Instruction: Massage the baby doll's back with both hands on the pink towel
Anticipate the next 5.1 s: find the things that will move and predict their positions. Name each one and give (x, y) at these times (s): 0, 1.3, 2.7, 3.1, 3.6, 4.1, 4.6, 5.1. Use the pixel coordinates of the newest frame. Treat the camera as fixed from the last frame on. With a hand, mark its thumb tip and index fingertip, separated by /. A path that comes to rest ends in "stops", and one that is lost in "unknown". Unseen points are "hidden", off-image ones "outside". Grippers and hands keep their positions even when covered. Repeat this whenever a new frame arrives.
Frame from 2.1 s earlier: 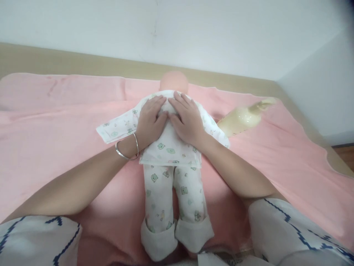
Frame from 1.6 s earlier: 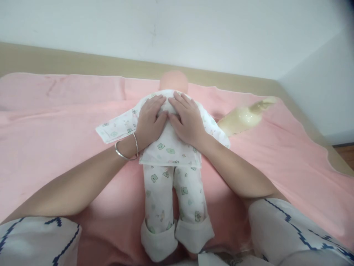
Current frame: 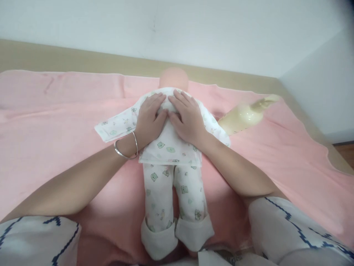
left hand: (164, 109)/(168, 98) (164, 109)/(167, 97) (168, 115)/(172, 102) (168, 116)/(173, 102) (168, 115)/(172, 98) (170, 115)/(171, 99) (168, 114)/(172, 100) (168, 111)/(169, 98)
right hand: (173, 113)/(167, 99) (171, 110)/(176, 92) (174, 109)/(176, 92) (174, 110)/(176, 93) (176, 110)/(175, 96) (175, 121)/(176, 108) (175, 112)/(178, 95) (174, 113)/(171, 98)

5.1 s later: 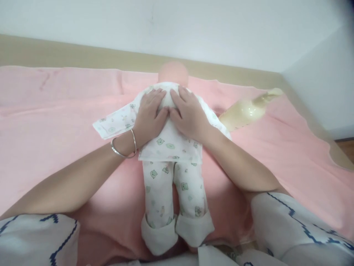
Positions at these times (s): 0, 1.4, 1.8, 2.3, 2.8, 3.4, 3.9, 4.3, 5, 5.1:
left hand: (167, 107)/(168, 93) (169, 114)/(171, 97) (168, 108)/(165, 92) (170, 117)/(174, 97) (170, 108)/(168, 91) (176, 121)/(178, 100) (168, 114)/(173, 95) (174, 119)/(173, 98) (165, 106)/(168, 92) (166, 106)/(169, 93)
right hand: (173, 109)/(171, 94) (173, 110)/(177, 92) (175, 118)/(177, 103) (176, 111)/(177, 95) (174, 116)/(174, 102) (181, 104)/(175, 98) (177, 116)/(176, 99) (177, 106)/(172, 94) (172, 111)/(162, 98) (174, 111)/(164, 100)

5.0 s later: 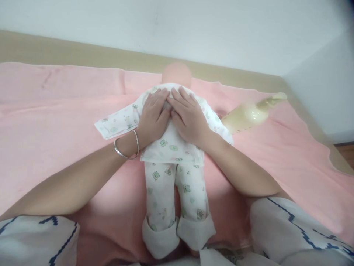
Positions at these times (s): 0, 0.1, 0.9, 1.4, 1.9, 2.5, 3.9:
left hand: (169, 107)/(171, 93) (169, 107)/(172, 94) (169, 107)/(171, 94) (170, 108)/(172, 95) (169, 108)/(172, 96) (169, 108)/(172, 96) (214, 54)/(221, 75)
right hand: (175, 112)/(165, 99) (177, 112)/(167, 101) (177, 114)/(176, 87) (179, 114)/(181, 83) (175, 115)/(168, 99) (176, 115)/(168, 99) outside

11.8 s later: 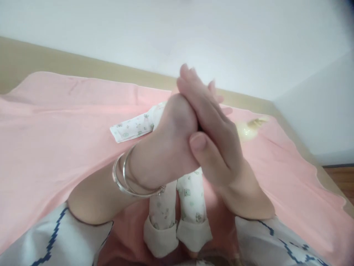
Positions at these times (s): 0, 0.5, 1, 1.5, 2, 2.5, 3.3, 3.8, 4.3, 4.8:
baby doll in white patterned pajamas: (176, 180) (176, 180) (176, 180) (176, 180) (178, 150) (177, 151) stops
right hand: (197, 131)/(172, 81) (171, 138)/(158, 93) (180, 102)/(173, 90) (187, 104)/(182, 96) (186, 115)/(179, 105) (173, 133)/(171, 119) (170, 136)/(172, 116) (175, 129)/(179, 112) (179, 120)/(180, 106) (169, 136)/(172, 117)

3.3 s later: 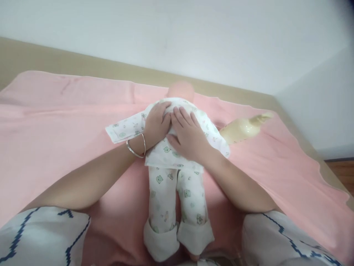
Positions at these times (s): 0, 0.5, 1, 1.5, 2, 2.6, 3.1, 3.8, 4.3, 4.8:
left hand: (167, 114)/(171, 105) (168, 115)/(171, 104) (168, 115)/(171, 104) (168, 114)/(173, 106) (168, 113)/(173, 107) (169, 112)/(173, 107) (182, 132)/(186, 115) (171, 116)/(172, 105) (177, 123)/(179, 108) (171, 113)/(172, 105)
right hand: (169, 135)/(170, 115) (174, 128)/(178, 111) (178, 118)/(178, 104) (167, 136)/(170, 116) (169, 134)/(171, 115) (170, 134)/(172, 115) (186, 114)/(181, 105) (175, 128)/(173, 113) (183, 120)/(173, 110) (174, 130)/(173, 116)

